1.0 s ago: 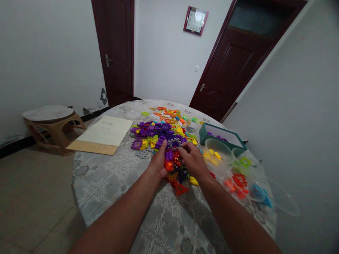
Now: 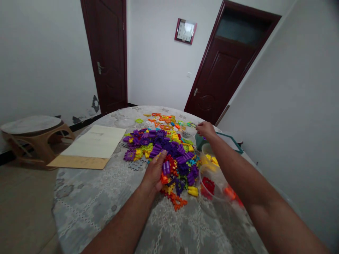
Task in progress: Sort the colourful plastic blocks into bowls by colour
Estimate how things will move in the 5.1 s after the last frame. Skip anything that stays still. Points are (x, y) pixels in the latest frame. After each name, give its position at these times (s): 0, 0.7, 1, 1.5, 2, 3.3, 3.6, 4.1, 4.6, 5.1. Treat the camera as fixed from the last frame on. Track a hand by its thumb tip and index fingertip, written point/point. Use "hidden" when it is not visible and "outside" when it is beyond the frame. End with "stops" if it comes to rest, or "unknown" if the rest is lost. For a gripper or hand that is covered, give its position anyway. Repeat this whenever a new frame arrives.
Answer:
purple ribbed block: (166, 168) (168, 169) (168, 168) (169, 170) (171, 172) (208, 166) (225, 167) (229, 170) hidden hidden
red toothed piece: (171, 164) (173, 161) (186, 162) (218, 174) hidden hidden hidden hidden hidden hidden
left hand: (168, 152)/(169, 154) (170, 152)/(170, 155) (170, 152)/(171, 156) (173, 153)/(174, 156) (175, 154)/(177, 157) (177, 155)/(179, 159) (178, 156)/(180, 159) (181, 159)/(181, 160) (176, 156)/(180, 159) (177, 156)/(181, 160)
right hand: (196, 129)/(197, 128) (175, 166)/(170, 158) (195, 166)/(191, 156) (223, 177)/(221, 176) (209, 184)/(205, 180) (213, 171)/(210, 164) (228, 171)/(227, 165) (234, 174)/(232, 168) (222, 138)/(222, 132) (186, 177)/(176, 171)

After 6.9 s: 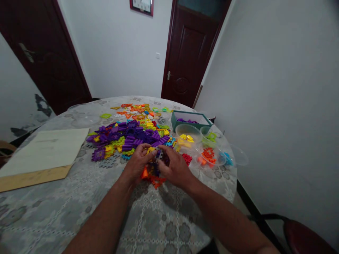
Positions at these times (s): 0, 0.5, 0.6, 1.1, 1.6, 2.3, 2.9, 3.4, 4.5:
orange ribbed block: (145, 173) (141, 171) (143, 171) (141, 173) (139, 170) (141, 171) (137, 167) (137, 165) (142, 167)
grey toothed square piece: (159, 155) (189, 150) (194, 149) (169, 125) (157, 122) hidden hidden hidden hidden
yellow square lattice piece: (151, 150) (149, 153) (152, 153) (151, 153) (148, 150) (161, 166) (162, 116) (180, 130) hidden
left hand: (157, 151)/(151, 148) (153, 152)/(150, 146) (155, 153)/(151, 145) (152, 150)/(148, 148) (147, 148)/(145, 147) (148, 145)/(148, 151) (133, 143)/(139, 148) (132, 142)/(138, 146) (129, 141)/(144, 145)
right hand: (160, 162)/(157, 148) (192, 157)/(191, 145) (196, 155)/(196, 143) (172, 129)/(170, 121) (162, 128)/(159, 127) (167, 165)/(161, 160) (164, 117)/(164, 114) (184, 127)/(180, 126) (142, 175)/(138, 159)

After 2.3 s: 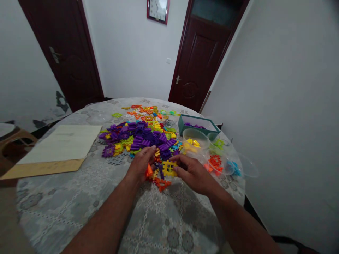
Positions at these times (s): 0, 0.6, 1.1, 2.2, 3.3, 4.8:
orange ribbed block: (149, 171) (145, 166) (145, 165) (150, 167) (227, 160) hidden
yellow square lattice piece: (169, 168) (171, 119) (188, 134) hidden hidden hidden
left hand: (157, 146)/(156, 152) (143, 143)/(148, 148) (142, 142)/(148, 147) (140, 141)/(153, 146) (140, 140)/(147, 145) (157, 178)/(147, 156)
right hand: (175, 168)/(169, 162) (174, 120)/(173, 117) (192, 131)/(188, 131) (150, 175)/(147, 159) (229, 166)/(229, 155) (165, 177)/(162, 162)

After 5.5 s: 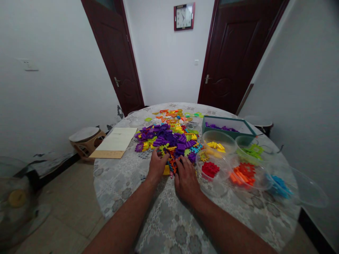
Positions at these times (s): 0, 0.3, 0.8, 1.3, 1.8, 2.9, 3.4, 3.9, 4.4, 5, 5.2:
orange toothed triangle piece: (172, 164) (173, 165) hidden hidden hidden hidden hidden hidden hidden (183, 167) (182, 168)
handful of mixed plastic blocks: (168, 159) (169, 160) (172, 164) (172, 165) (174, 166) (172, 167) (172, 164) (173, 165) (173, 165) (168, 161) (166, 160)
yellow ribbed block: (166, 170) (165, 170) (166, 174) (166, 175) (166, 177) (165, 183) stops
left hand: (169, 154)/(162, 147) (166, 149)/(160, 148) (174, 155)/(170, 152) (176, 157)/(173, 152) (179, 159)/(175, 149) (179, 166)/(177, 153) (178, 162)/(174, 151) (178, 162)/(175, 154) (180, 161)/(176, 154) (169, 150)/(166, 145) (168, 150)/(165, 146)
right hand: (179, 174)/(177, 160) (180, 174)/(177, 160) (180, 174)/(177, 159) (180, 172)/(176, 157) (183, 172)/(179, 156) (181, 174)/(174, 157) (181, 169)/(177, 154) (184, 166)/(181, 151) (182, 170)/(178, 153) (183, 166)/(182, 156) (181, 172)/(178, 160)

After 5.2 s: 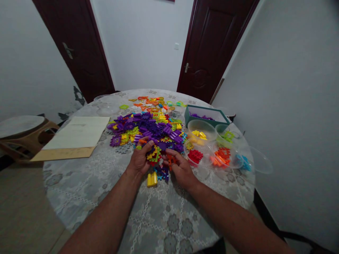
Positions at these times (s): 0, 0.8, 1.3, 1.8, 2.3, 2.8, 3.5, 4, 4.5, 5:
orange toothed triangle piece: (171, 160) (173, 160) (171, 157) (191, 149) hidden hidden hidden hidden hidden hidden
handful of mixed plastic blocks: (153, 154) (152, 152) (151, 151) (153, 152) (155, 154) (158, 159) (157, 159) (153, 149) (156, 149) (157, 151)
purple ridged piece: hidden hidden hidden hidden hidden (164, 147) (179, 142) hidden hidden hidden
lime green toothed ring: (156, 152) (155, 151) (155, 150) (156, 152) (159, 154) (161, 162) (159, 164) (156, 148) (159, 147) (167, 139)
left hand: (154, 142)/(149, 139) (154, 140)/(149, 137) (154, 140)/(149, 137) (156, 142)/(150, 138) (158, 143)/(152, 139) (163, 148)/(159, 141) (162, 147)/(160, 142) (152, 140)/(149, 139) (152, 140)/(150, 138) (155, 142)/(153, 139)
right hand: (169, 164)/(165, 152) (178, 157)/(175, 149) (176, 160)/(172, 149) (195, 154)/(192, 149) (235, 144)/(234, 136) (182, 160)/(171, 151) (184, 148)/(182, 145) (201, 115)/(199, 108) (157, 156)/(159, 141) (167, 147)/(170, 132)

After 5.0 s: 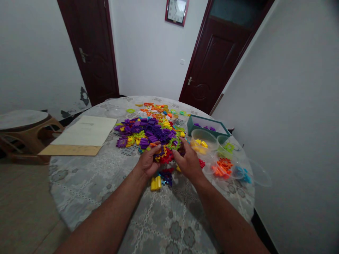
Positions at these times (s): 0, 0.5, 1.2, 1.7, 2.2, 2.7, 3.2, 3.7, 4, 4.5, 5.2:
lime green toothed ring: (174, 144) (222, 133) hidden hidden hidden hidden hidden hidden hidden hidden hidden
red toothed ring: hidden (169, 154) (170, 155) (176, 152) (215, 144) hidden hidden hidden hidden hidden hidden
yellow gear piece: hidden (164, 152) (166, 153) (165, 153) (166, 154) (166, 153) (166, 155) (162, 163) (162, 163) (206, 133) hidden
left hand: (163, 146)/(160, 143) (163, 146)/(160, 142) (163, 146)/(160, 142) (163, 147)/(161, 141) (164, 147)/(162, 142) (164, 148)/(162, 142) (163, 149)/(162, 143) (163, 148)/(166, 145) (162, 148)/(165, 144) (162, 147)/(164, 143) (163, 149)/(167, 142)
right hand: (174, 151)/(177, 138) (223, 139)/(223, 128) (166, 166)/(172, 148) (176, 160)/(178, 146) (218, 150)/(216, 137) (213, 166)/(211, 154) (201, 173)/(199, 165) (168, 167)/(165, 163) (170, 167)/(166, 164) (211, 135)/(210, 133) (179, 164)/(173, 160)

